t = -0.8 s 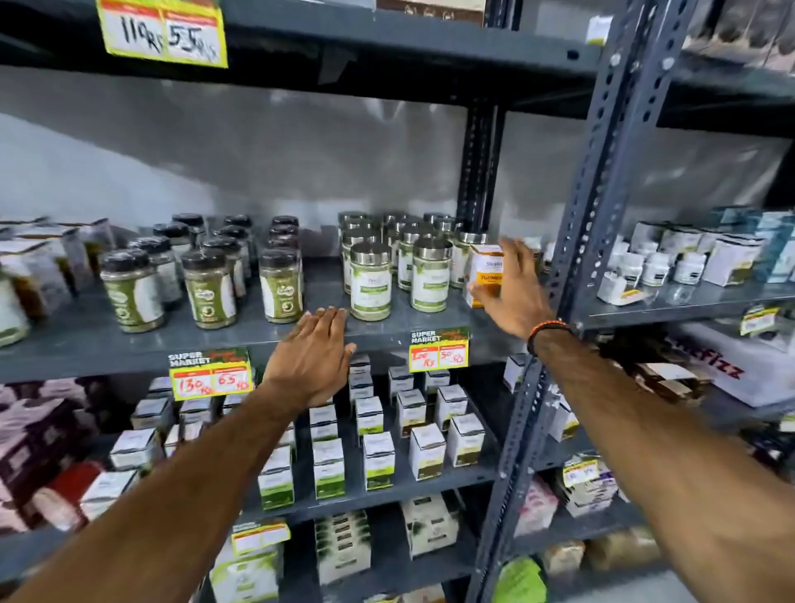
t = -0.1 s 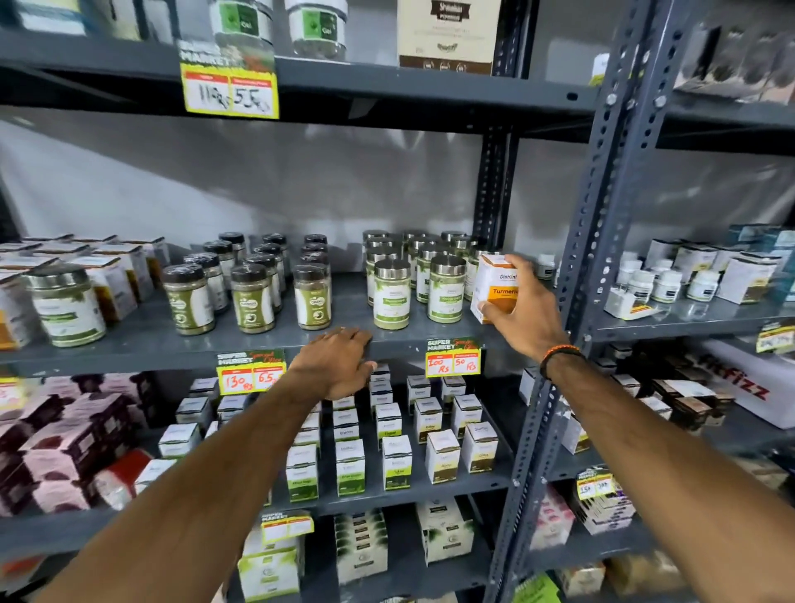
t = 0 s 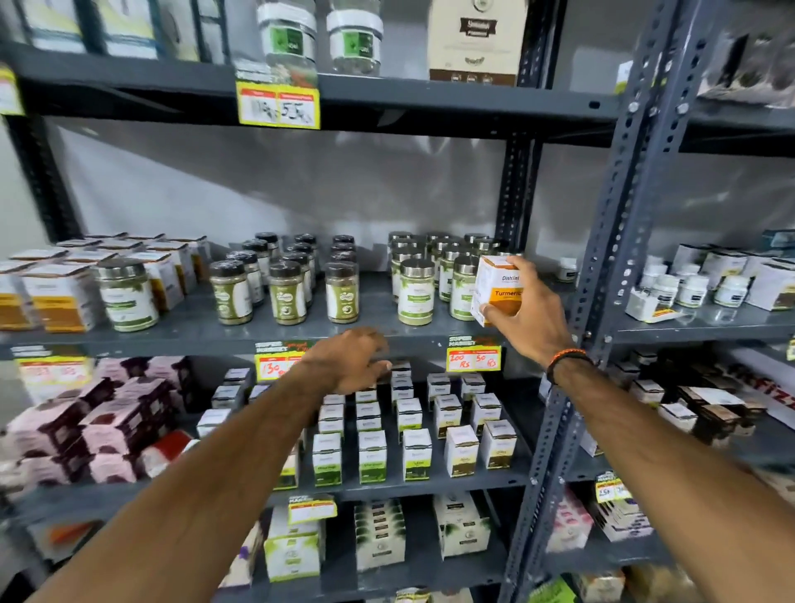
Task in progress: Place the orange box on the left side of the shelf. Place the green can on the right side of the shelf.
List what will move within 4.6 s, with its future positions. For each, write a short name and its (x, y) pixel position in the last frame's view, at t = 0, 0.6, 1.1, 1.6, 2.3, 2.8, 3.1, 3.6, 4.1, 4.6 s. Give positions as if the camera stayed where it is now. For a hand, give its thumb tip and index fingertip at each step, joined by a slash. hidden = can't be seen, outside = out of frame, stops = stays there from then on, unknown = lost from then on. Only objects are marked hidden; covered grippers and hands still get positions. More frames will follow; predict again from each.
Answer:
orange and white turmeric box: (497, 290) (178, 311) (177, 301) (167, 295) (177, 296) stops
green can with silver lid: (127, 296) (127, 296) (127, 296) (127, 296) (115, 295) (113, 296) (279, 328) (536, 332) (533, 302) (521, 293)
left hand: (388, 365)/(386, 349) (9, 355)/(12, 351) outside outside outside outside (78, 372)/(86, 346) (417, 356)/(392, 328) (407, 334)/(391, 314) (400, 339)/(386, 321)
right hand: (485, 310)/(509, 258) (151, 333)/(173, 273) (145, 319)/(170, 270) (120, 309)/(160, 255) (83, 288)/(128, 260) (82, 289)/(128, 254) (253, 320)/(294, 284) (516, 323)/(549, 285) (516, 296)/(547, 269) (500, 319)/(536, 295)

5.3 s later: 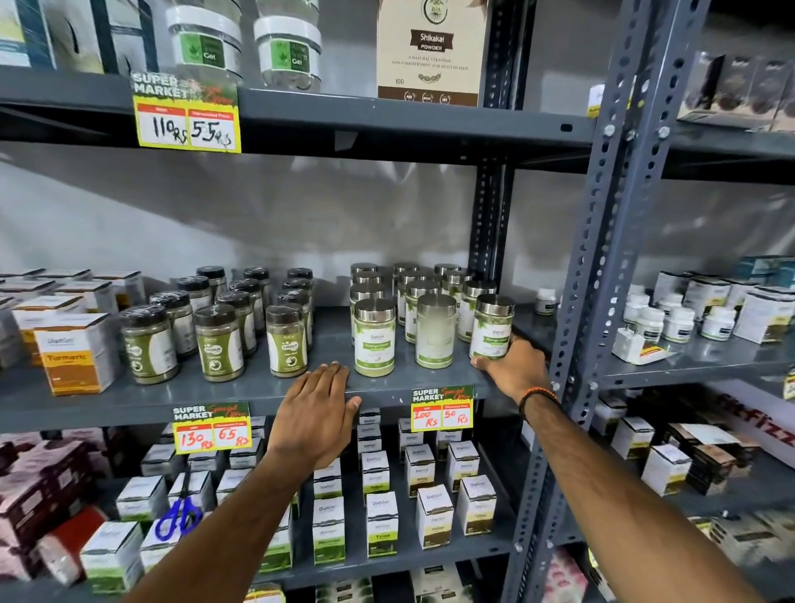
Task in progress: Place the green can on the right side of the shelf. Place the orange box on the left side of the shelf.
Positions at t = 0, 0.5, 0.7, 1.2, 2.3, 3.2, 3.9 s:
orange and white turmeric box: (77, 354) (77, 354) (77, 354) (77, 354) (62, 352) (37, 355) (23, 355)
left hand: (353, 397)/(339, 374) (353, 398)/(340, 374) (354, 397)/(340, 373) (154, 449)/(145, 405) outside outside outside
right hand: (471, 362)/(492, 348) (470, 364)/(489, 348) (471, 363)/(490, 349) (359, 393)/(392, 356) (8, 360)/(66, 317) outside/(21, 374) outside/(9, 375)

